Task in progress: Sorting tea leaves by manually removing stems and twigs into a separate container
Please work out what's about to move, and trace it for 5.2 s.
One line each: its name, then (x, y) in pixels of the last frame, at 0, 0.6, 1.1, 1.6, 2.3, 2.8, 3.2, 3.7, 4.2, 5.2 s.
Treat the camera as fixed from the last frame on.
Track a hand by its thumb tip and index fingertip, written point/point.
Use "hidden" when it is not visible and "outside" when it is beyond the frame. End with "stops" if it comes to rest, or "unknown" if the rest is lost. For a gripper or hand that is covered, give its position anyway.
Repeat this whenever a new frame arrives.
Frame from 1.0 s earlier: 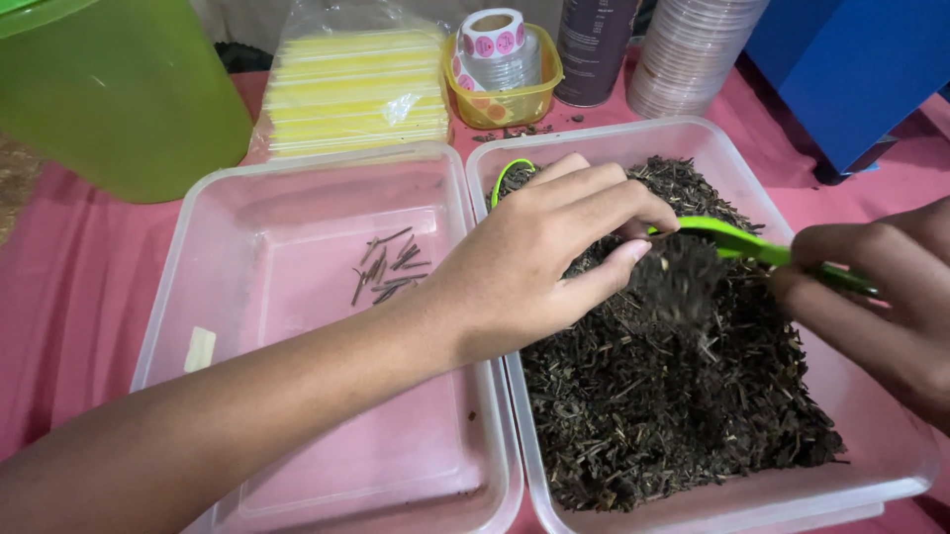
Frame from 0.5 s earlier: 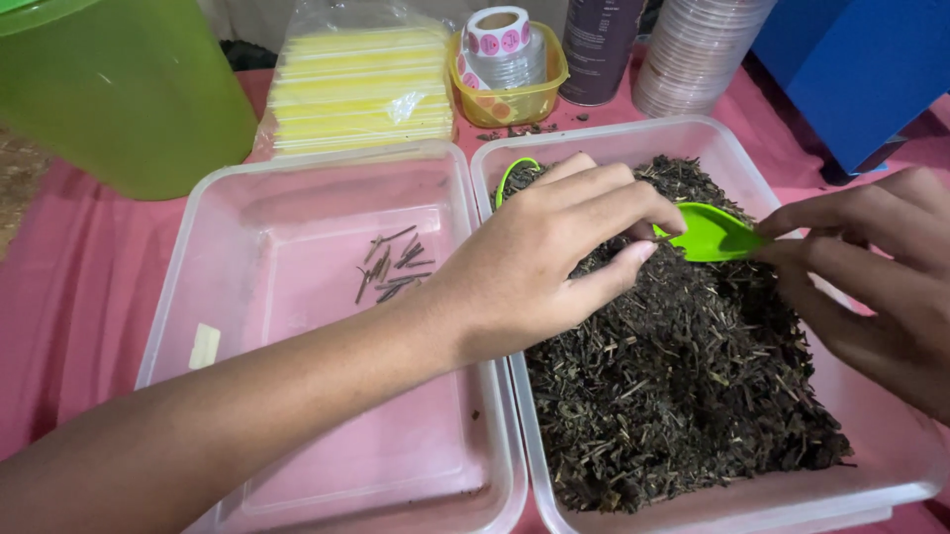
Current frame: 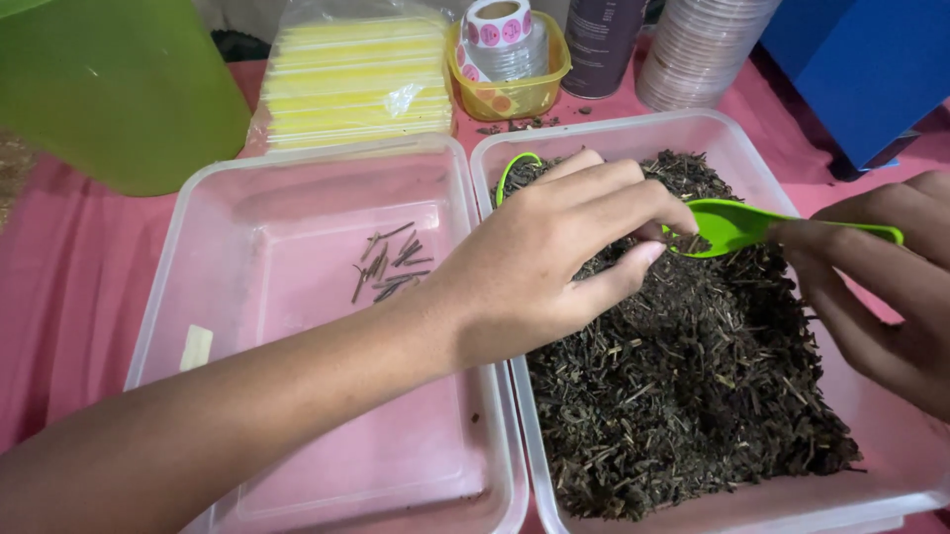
green plastic scoop: (735, 227) (738, 176) (748, 230) (724, 181) (750, 239) (748, 248) (742, 250) (723, 227) (726, 225) (687, 232)
thin brown tea stem: hidden hidden hidden hidden hidden (676, 280) (676, 280) (676, 280) (667, 249) hidden
left hand: (660, 248)/(683, 235) (656, 250)/(682, 234) (658, 252)/(690, 234) (662, 251)/(689, 232) (656, 250)/(685, 241) (660, 245)/(678, 235) (654, 235)/(678, 225) (651, 234)/(677, 219) (660, 256)/(681, 240) (580, 268)/(558, 206)
right hand: (796, 253)/(773, 232) (805, 195)/(780, 181) (813, 233)/(767, 224) (805, 233)/(764, 173) (810, 245)/(777, 239) (792, 235)/(751, 238) (782, 243)/(737, 233) (791, 239)/(739, 203) (800, 226)/(764, 208) (596, 231)/(601, 217)

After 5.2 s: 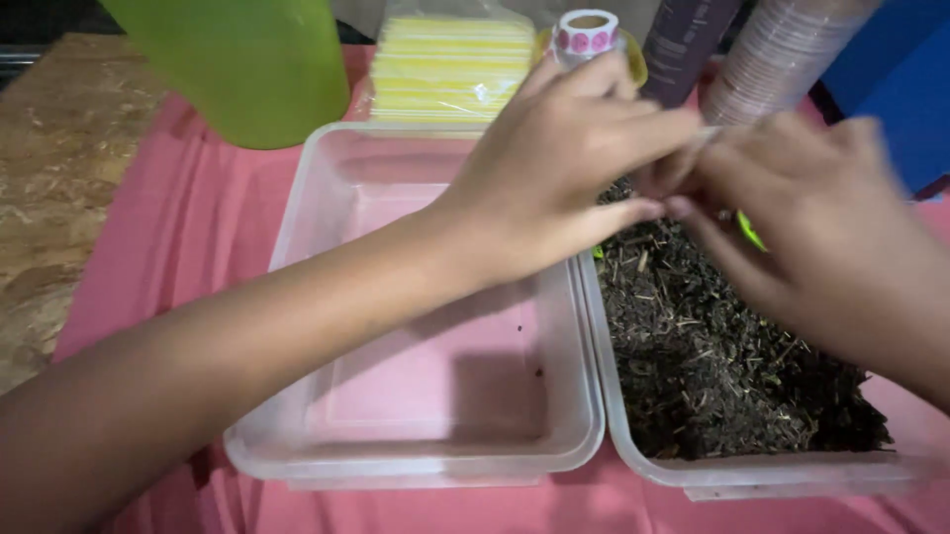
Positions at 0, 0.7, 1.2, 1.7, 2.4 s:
left hand: (673, 227)/(677, 164) (459, 276)/(456, 269) (517, 268)/(505, 266) (719, 246)/(726, 227) (719, 216)/(732, 211)
right hand: (687, 201)/(690, 191) (519, 268)/(518, 281) (687, 226)/(671, 227) (731, 292)/(714, 282) (721, 287)/(712, 272)

